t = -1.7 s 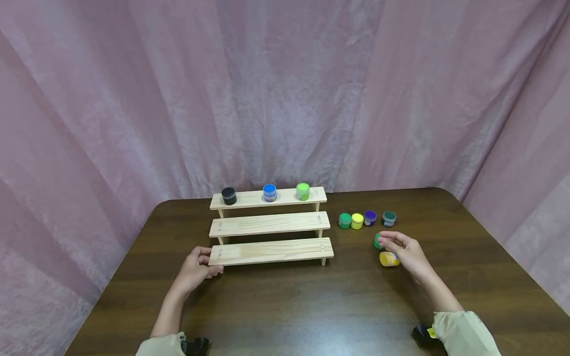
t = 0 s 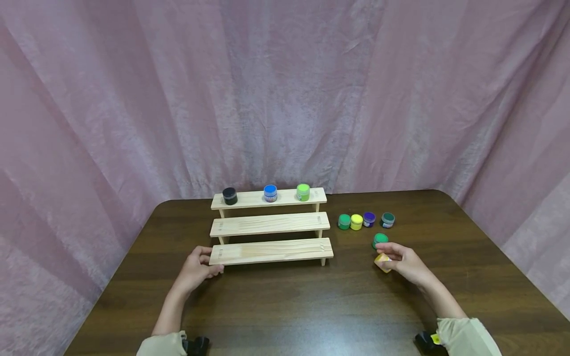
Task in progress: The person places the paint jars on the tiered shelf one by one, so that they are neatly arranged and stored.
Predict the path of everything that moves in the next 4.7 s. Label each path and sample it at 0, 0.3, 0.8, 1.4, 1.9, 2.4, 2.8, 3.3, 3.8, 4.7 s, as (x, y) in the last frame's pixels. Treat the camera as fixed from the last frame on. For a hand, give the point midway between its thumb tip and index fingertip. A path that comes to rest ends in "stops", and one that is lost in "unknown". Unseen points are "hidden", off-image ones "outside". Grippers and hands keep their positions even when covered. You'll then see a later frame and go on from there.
orange-yellow paint jar: (384, 263) (381, 264) (376, 255) (366, 250) (353, 242) (337, 231) (322, 229) (292, 222) (261, 227) (232, 220)
right hand: (372, 254) (371, 252) (369, 246) (360, 239) (347, 232) (329, 224) (315, 222) (286, 217) (254, 225) (226, 217)

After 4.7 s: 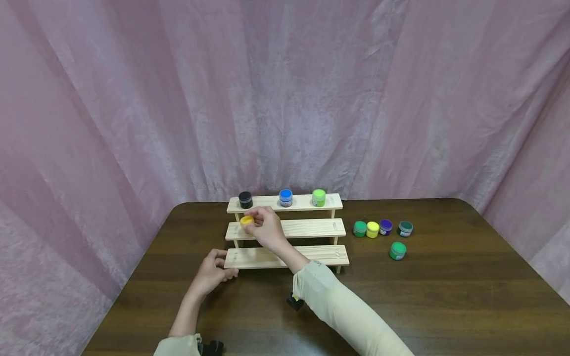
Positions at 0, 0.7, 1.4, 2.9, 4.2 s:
right hand: (242, 220) (239, 225) (254, 229) (306, 234) (357, 217)

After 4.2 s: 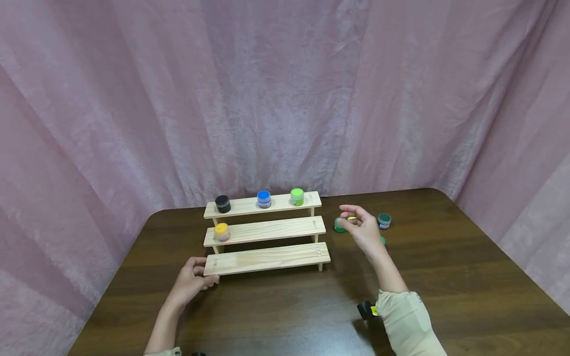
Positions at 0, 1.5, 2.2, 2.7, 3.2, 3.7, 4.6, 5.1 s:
green paint jar: (381, 242) (381, 242) (376, 245) (377, 244) (376, 245) (375, 244) (372, 243) (365, 239)
right hand: (336, 214) (367, 226) (368, 237) (366, 237) (366, 237) (366, 237) (363, 235) (357, 232)

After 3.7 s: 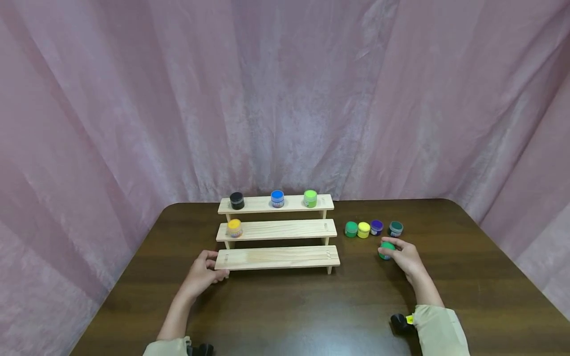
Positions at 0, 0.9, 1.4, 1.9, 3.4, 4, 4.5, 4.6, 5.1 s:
green paint jar: (387, 250) (383, 249) (376, 245) (363, 238) (291, 223) (279, 224) stops
right hand: (377, 243) (374, 240) (368, 237) (353, 229) (280, 218) (269, 221) stops

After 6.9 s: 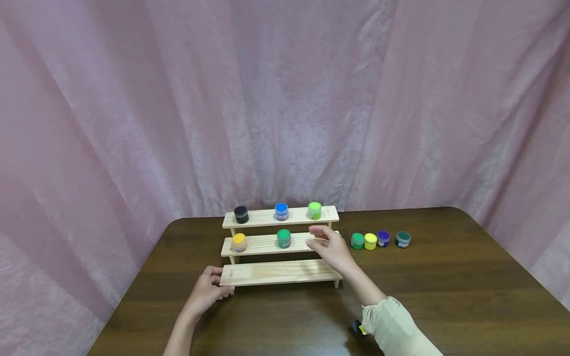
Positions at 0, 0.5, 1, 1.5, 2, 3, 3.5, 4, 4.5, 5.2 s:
right hand: (306, 234) (336, 229) (357, 227) (370, 228) (385, 232) (405, 231) (406, 232) (402, 231) stops

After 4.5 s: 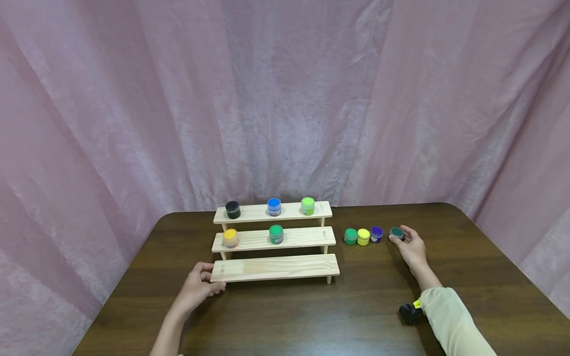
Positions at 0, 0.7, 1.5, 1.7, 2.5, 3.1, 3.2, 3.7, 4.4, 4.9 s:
dark teal paint jar: (396, 235) (396, 235) (397, 238) (397, 239) (392, 244) (381, 240) (378, 239) (362, 238) (334, 230) (317, 232)
right hand: (393, 231) (392, 230) (392, 231) (393, 232) (387, 235) (376, 233) (373, 233) (357, 231) (330, 225) (312, 227)

